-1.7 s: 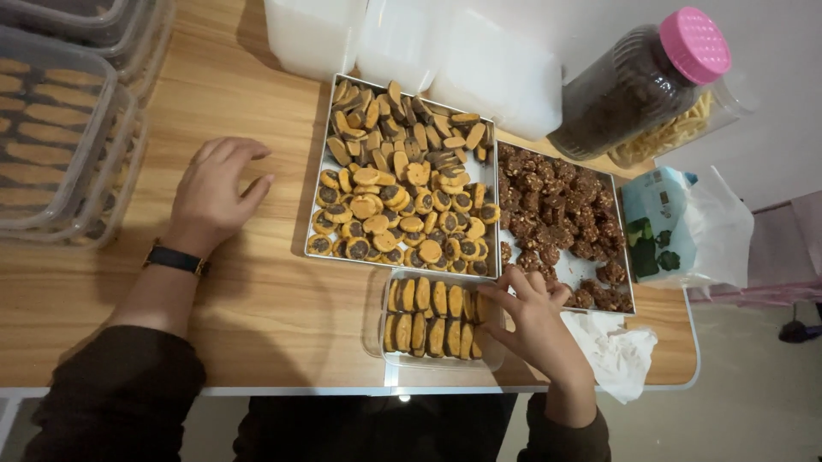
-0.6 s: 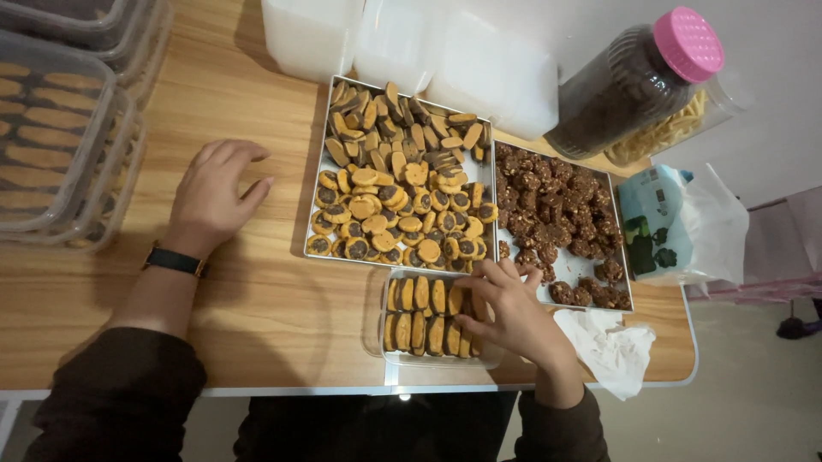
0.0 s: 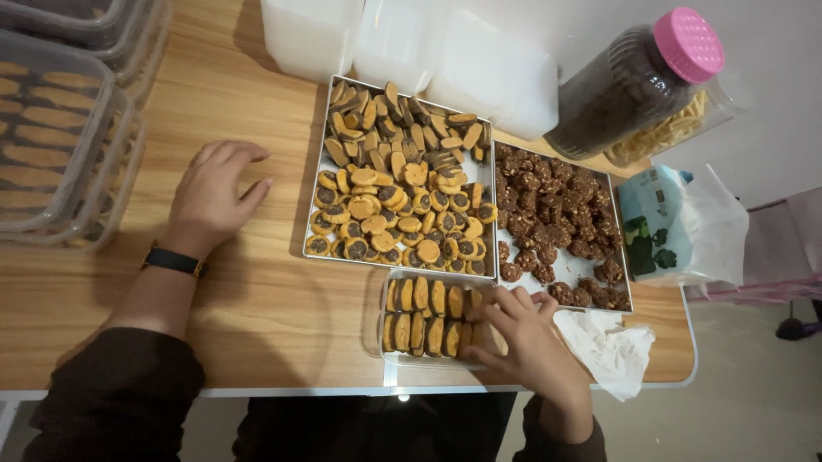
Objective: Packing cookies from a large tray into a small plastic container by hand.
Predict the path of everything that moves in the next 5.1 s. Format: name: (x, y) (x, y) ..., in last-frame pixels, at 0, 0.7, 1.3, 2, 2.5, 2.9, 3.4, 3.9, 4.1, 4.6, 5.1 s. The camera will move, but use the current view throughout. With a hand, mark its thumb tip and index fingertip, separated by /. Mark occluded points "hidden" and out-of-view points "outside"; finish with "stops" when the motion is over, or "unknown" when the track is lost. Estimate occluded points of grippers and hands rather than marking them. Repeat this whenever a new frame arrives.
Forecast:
oblong chocolate-edged cookie: (477, 195) (477, 195) (477, 195) (479, 194) (483, 295) (478, 302) stops
right hand: (465, 350)/(472, 321) (453, 360)/(463, 339) (487, 298)/(489, 282) (475, 210)/(483, 188) (481, 316)/(482, 284) (467, 361)/(468, 322) (460, 358)/(464, 319) (463, 360)/(463, 319) (479, 336)/(482, 303) (495, 191)/(495, 187) (477, 178)/(478, 178)

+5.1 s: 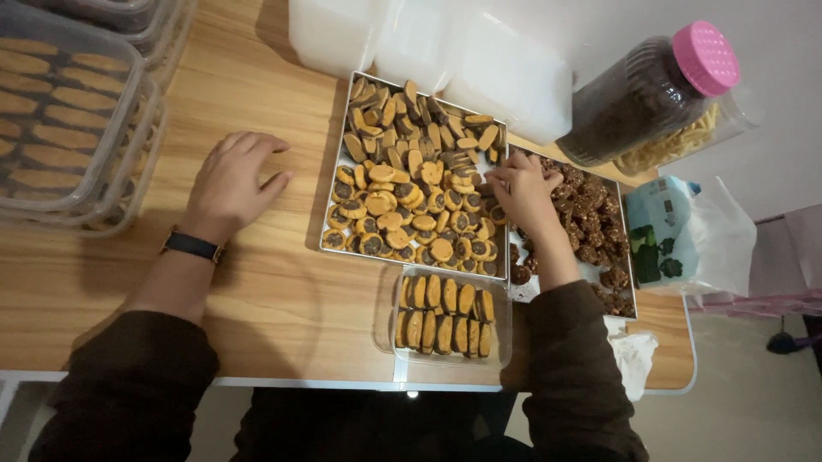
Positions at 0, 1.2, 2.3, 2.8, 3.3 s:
thin oblong chocolate-edged cookie: (488, 187) (503, 329) hidden hidden hidden
left hand: (285, 176)/(286, 150) (286, 179)/(286, 156) (284, 180)/(283, 156) (284, 169)/(289, 155) (473, 119)/(470, 111)
right hand: (487, 182)/(488, 182) (511, 341)/(518, 329) (552, 338)/(557, 322) (555, 333)/(571, 316) (542, 327)/(556, 302)

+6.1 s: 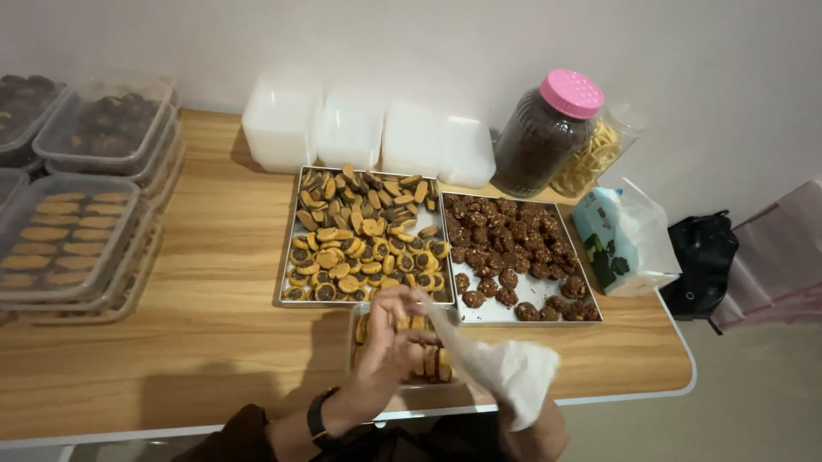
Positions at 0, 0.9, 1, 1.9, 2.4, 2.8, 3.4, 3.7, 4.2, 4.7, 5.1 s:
clear plastic lid: (443, 331) (460, 362) (465, 365) (354, 307) (348, 314) (348, 315) (362, 319) (450, 430) (433, 394) (521, 407) (568, 401)
crumpled white tissue: (511, 372) (503, 346) (511, 358) (548, 373) (554, 371) (558, 373) (559, 364) (567, 368) stops
left hand: (420, 350)/(414, 321) (451, 382)/(463, 342) (449, 374)/(464, 331) (340, 318)/(348, 276) (336, 323)/(345, 283) (331, 324)/(343, 289) (324, 354)/(341, 285) (413, 430)/(423, 427) (387, 379)/(398, 351) (381, 421)/(357, 309) (368, 402)/(332, 313)
right hand: (528, 402)/(525, 405) (450, 446)/(480, 353) (442, 450)/(482, 357) (568, 381)/(572, 360) (567, 379)/(575, 363) (554, 372)/(555, 368) (572, 361)/(606, 336) (508, 434)/(522, 390) (501, 373)/(503, 338) (510, 344)/(503, 323) (520, 350)/(505, 332)

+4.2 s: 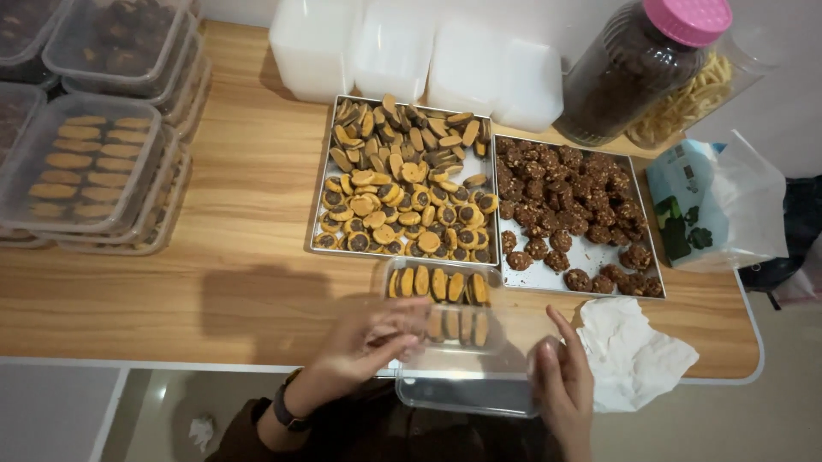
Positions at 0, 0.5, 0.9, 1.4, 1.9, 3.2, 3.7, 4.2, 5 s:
small clear plastic container of cookies: (438, 307) (438, 307) (435, 314) (433, 315) (436, 314) (427, 270) (423, 284) (427, 302) (439, 301)
clear plastic lid: (467, 362) (560, 381) (614, 380) (642, 381) (653, 391) (655, 384) (646, 388) (636, 382) (490, 394)
oblong chocolate-edged cookie: (479, 290) (479, 290) (476, 297) (476, 296) (481, 297) (482, 258) (478, 268) (464, 287) (477, 284)
left hand: (420, 347)/(434, 317) (411, 391)/(391, 266) (398, 366)/(364, 268) (398, 364)/(383, 271) (398, 360)/(380, 276) (391, 318)/(344, 220) (405, 336)/(343, 240) (414, 344)/(373, 266) (413, 397)/(419, 399)
right hand: (545, 348)/(551, 309) (557, 315)/(550, 291) (566, 321)/(550, 299) (565, 325)/(555, 313) (568, 330)/(559, 317) (611, 308)/(608, 294) (607, 317)/(602, 303) (566, 323)/(557, 309) (570, 402)/(580, 376)

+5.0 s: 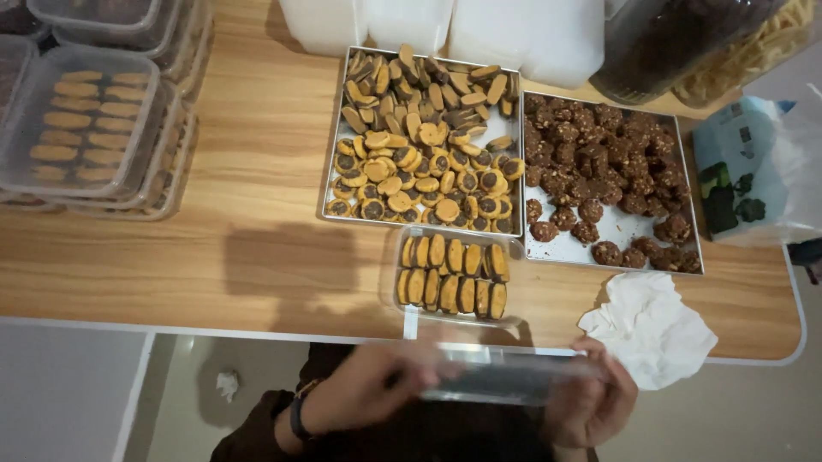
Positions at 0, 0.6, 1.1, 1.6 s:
small clear plastic container of cookies: (455, 276) (455, 276) (458, 291) (457, 298)
clear plastic lid: (507, 375) (458, 275) (458, 288) (458, 293)
left hand: (427, 376)/(433, 377) (419, 265)/(390, 213) (421, 285)/(407, 230) (416, 283)/(387, 230)
right hand: (593, 386)/(605, 360) (508, 336)/(518, 305) (516, 340)/(521, 315) (497, 351)/(539, 292)

